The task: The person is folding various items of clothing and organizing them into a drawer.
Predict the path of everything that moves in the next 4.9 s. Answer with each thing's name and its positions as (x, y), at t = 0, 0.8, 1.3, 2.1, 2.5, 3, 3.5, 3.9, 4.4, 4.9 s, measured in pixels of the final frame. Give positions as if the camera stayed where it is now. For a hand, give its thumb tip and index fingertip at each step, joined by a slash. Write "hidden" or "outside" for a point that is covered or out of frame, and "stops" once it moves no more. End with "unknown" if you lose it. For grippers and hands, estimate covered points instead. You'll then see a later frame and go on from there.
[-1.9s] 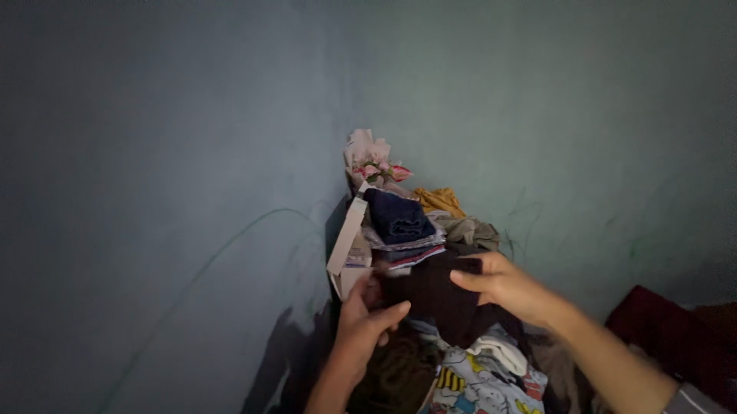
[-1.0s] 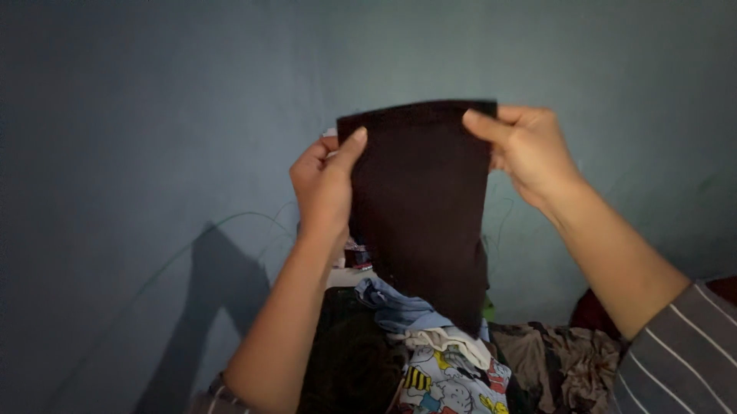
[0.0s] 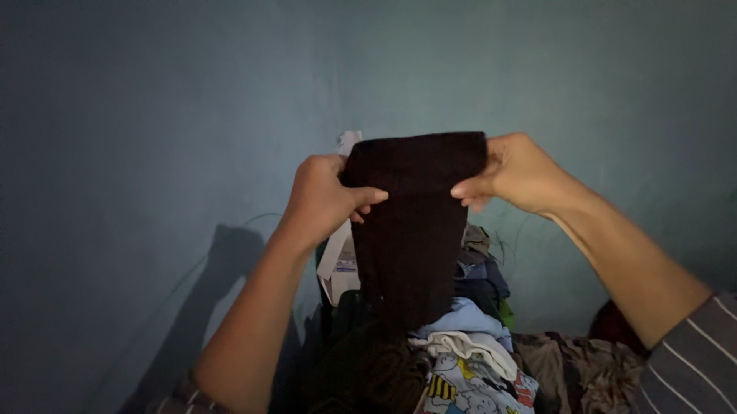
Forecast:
dark maroon pants: (412, 219) (413, 177) (443, 356) (421, 310) (424, 355) (418, 326) (420, 329) (421, 335) (412, 346) (409, 341)
left hand: (384, 187)/(362, 166) (379, 196)/(369, 179) (387, 399)/(406, 390) (391, 303)/(395, 314) (386, 361)/(368, 371) (366, 315)/(359, 315) (368, 329)/(353, 314) (375, 327)/(367, 335) (379, 325)/(374, 320) (381, 335)/(364, 343)
right hand: (456, 181)/(457, 163) (474, 160)/(465, 165) (509, 376)/(516, 383) (446, 293)/(460, 284) (463, 351)/(486, 372) (451, 295)/(469, 313) (461, 314)/(462, 309) (445, 332)/(471, 324) (439, 318)/(462, 310) outside/(385, 337)

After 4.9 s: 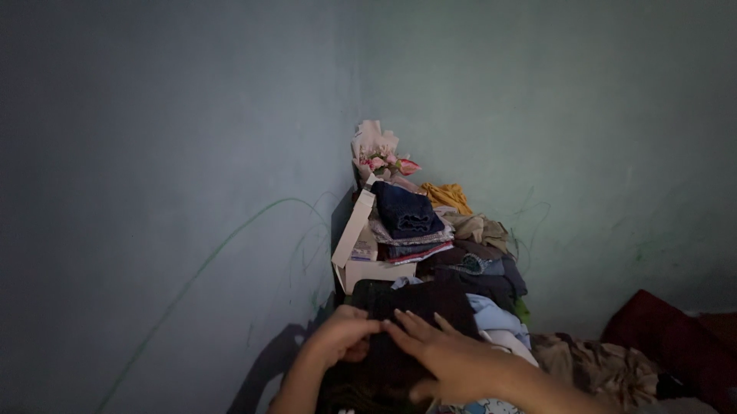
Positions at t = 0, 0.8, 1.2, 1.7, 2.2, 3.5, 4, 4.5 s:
dark maroon pants: (415, 328) (421, 280) (444, 296) (446, 335) (428, 329) (441, 331) (442, 331) (449, 286)
left hand: (386, 321)/(369, 328) (362, 284)/(371, 304) (377, 290)/(387, 303) (397, 327)/(392, 328) (386, 304)/(384, 316) (407, 341)/(380, 332) (410, 342)/(389, 344) (388, 258)/(394, 263)
right hand: (417, 402)/(392, 322) (440, 257)/(430, 262) (475, 248)/(458, 263) (475, 292)/(476, 276) (463, 377)/(436, 312) (518, 344)/(488, 283) (505, 356)/(478, 292) (509, 304)/(494, 277)

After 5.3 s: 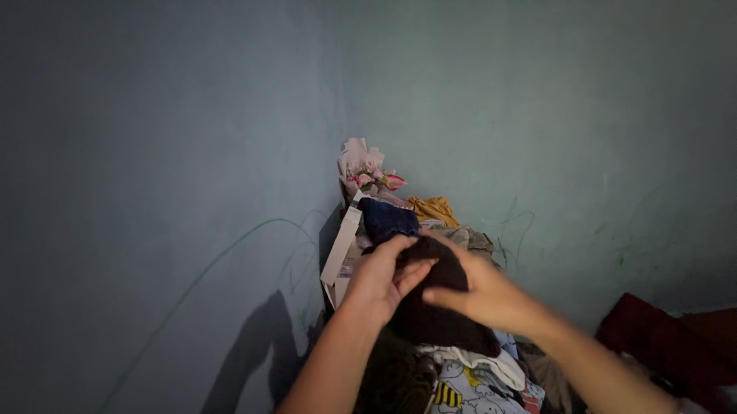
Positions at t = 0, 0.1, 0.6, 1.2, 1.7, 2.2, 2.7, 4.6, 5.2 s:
dark maroon pants: (440, 293) (440, 297) (431, 297) (419, 308) (426, 326) (425, 316) (421, 315) (453, 398) outside
left hand: (405, 238)/(414, 244) (402, 232)/(411, 242) (342, 284)/(402, 299) (402, 312)/(400, 301) (409, 320)/(414, 320) (418, 320)/(426, 310) (410, 328)/(431, 334) outside outside
right hand: (432, 298)/(423, 235) (439, 275)/(426, 247) (448, 267)/(434, 272) (446, 290)/(459, 256) (459, 318)/(475, 271) (435, 358)/(441, 316) (462, 354)/(434, 308) outside/(480, 367) outside

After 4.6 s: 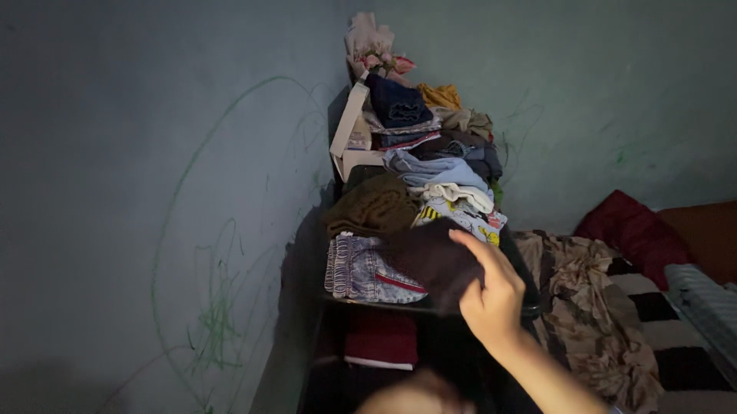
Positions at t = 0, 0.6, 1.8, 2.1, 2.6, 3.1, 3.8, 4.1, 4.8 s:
dark maroon pants: (435, 260) (410, 342) (391, 388) (403, 405) (397, 369) (402, 361) (403, 359) (408, 369) (412, 381)
left hand: (440, 387)/(456, 380) (360, 322)/(402, 316) (376, 348)/(397, 353) (368, 369)/(364, 378) (378, 355)/(366, 336) (373, 356)/(371, 342) (375, 346)/(367, 323) (379, 378)/(370, 358) outside/(368, 392)
right hand: (480, 274)/(462, 234) (437, 401)/(412, 358) (408, 354)/(402, 362) (409, 363)/(415, 364) (417, 358)/(414, 351) (427, 365)/(432, 355) (425, 341)/(424, 336) (422, 375)/(430, 361) (446, 403)/(453, 368)

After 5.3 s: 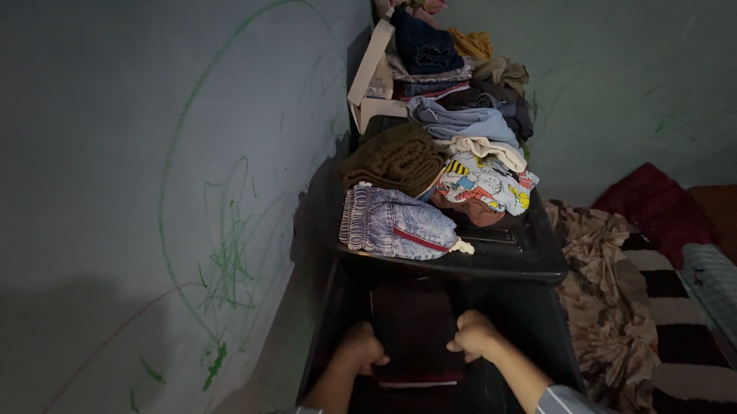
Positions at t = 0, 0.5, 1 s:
left hand: (385, 359)/(370, 334) (408, 326)/(394, 292) (449, 393)/(429, 337)
right hand: (448, 344)/(456, 331) (440, 315)/(446, 293) (428, 326)/(411, 293)

